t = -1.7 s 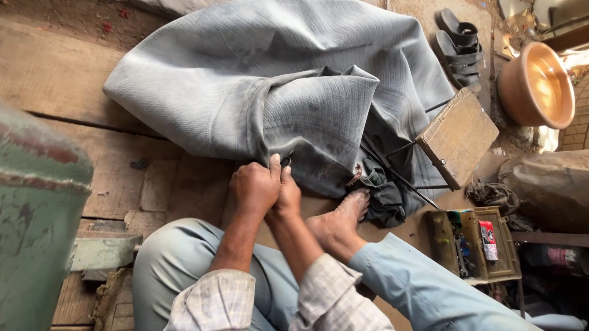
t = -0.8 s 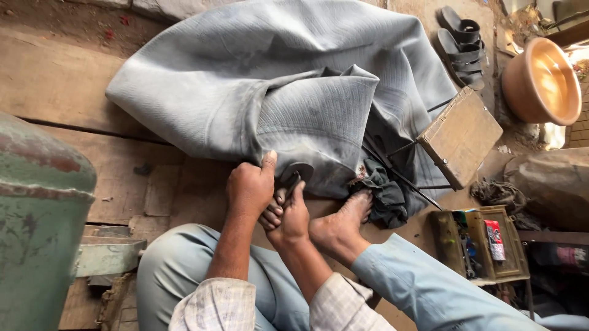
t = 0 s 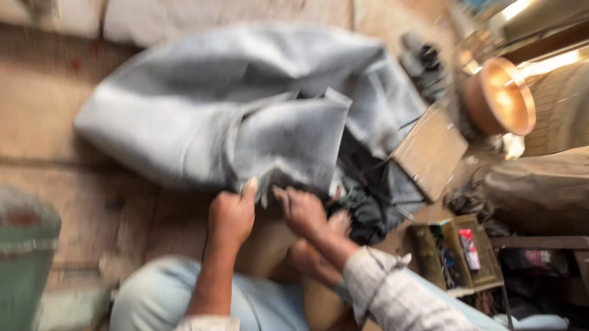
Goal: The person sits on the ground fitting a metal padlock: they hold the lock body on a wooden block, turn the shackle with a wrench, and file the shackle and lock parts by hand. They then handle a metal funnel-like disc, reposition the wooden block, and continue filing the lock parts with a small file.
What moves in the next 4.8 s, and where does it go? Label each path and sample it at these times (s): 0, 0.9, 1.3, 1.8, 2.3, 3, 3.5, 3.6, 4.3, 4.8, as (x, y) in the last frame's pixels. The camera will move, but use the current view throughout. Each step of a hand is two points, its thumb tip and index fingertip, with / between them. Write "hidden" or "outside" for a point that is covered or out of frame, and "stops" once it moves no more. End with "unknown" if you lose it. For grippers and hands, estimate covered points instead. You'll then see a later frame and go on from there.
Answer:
large grey rubber inner tube: (258, 110) (278, 119) (276, 113) (274, 107) (275, 107) (273, 110) (273, 112) (273, 110) (274, 108) (277, 113)
valve stem with round rubber base: (272, 191) (273, 203) (275, 211) (277, 206) (282, 206) (281, 210) (282, 210) (281, 208) (271, 203) (262, 195)
left hand: (255, 181)/(246, 205) (252, 196)/(258, 176) (255, 195)/(253, 179) (240, 199)/(249, 186) (247, 201)/(248, 193) (250, 212)/(253, 187) (248, 212)/(253, 187) (248, 211)/(253, 187) (244, 188)/(217, 212) (243, 184)/(232, 208)
right hand: (280, 195)/(285, 200) (273, 203)/(277, 209) (283, 215)/(287, 213) (284, 213)/(280, 212) (288, 202)/(279, 201) (286, 209)/(280, 203) (287, 209)/(284, 203) (285, 207)/(283, 203) (271, 206)/(273, 202) (259, 194)/(268, 194)

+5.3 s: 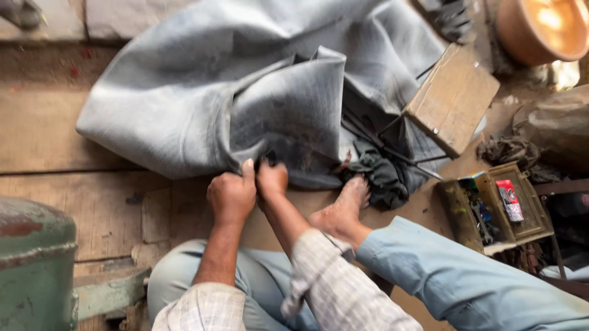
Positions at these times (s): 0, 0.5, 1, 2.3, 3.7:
valve stem with round rubber base: (270, 159) (274, 171) (260, 164) (271, 184) hidden
left hand: (251, 161)/(242, 186) (246, 156)/(241, 184) (255, 161)/(248, 189) (273, 184)/(248, 199) unknown
right hand: (266, 154)/(270, 162) (279, 178)/(269, 197) (260, 167)/(248, 183) (270, 208)/(268, 211) (460, 199)/(458, 201)

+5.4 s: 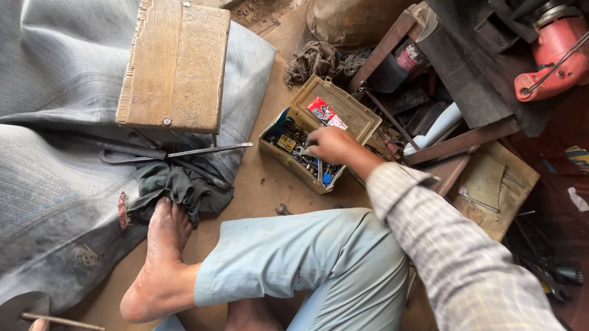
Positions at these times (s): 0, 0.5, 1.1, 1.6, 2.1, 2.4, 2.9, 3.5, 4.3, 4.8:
large grey rubber inner tube: hidden (86, 140) (105, 141) (54, 123) outside outside outside outside outside outside
valve stem with round rubber base: hidden hidden hidden (23, 313) (63, 288) outside outside (76, 304) (69, 314) (63, 315)
olive hinged toolbox: (318, 133) (318, 133) (294, 142) (303, 141) stops
thin metal hand tool: hidden hidden hidden hidden (315, 103) (75, 278) (35, 326) (60, 297) (76, 283) outside
right hand: (308, 147)/(310, 143) (382, 125)/(377, 130) (359, 152)/(350, 156) (382, 148)/(387, 144) (315, 113)/(328, 102) (90, 286)/(95, 267) outside/(52, 318) (74, 302)/(82, 291) (77, 303)/(92, 295) outside/(45, 321)

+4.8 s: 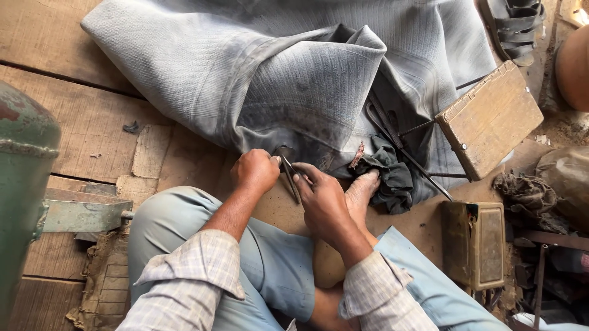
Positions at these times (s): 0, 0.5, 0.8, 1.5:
thin metal hand tool: (290, 166) (288, 158) (285, 160) (280, 142)
left hand: (278, 158)/(270, 165) (272, 131)/(248, 154) (268, 135)/(257, 147) (274, 136)/(263, 153)
right hand: (295, 178)/(295, 167) (288, 166)/(288, 158) (290, 165)/(289, 161) (277, 149)/(278, 144)

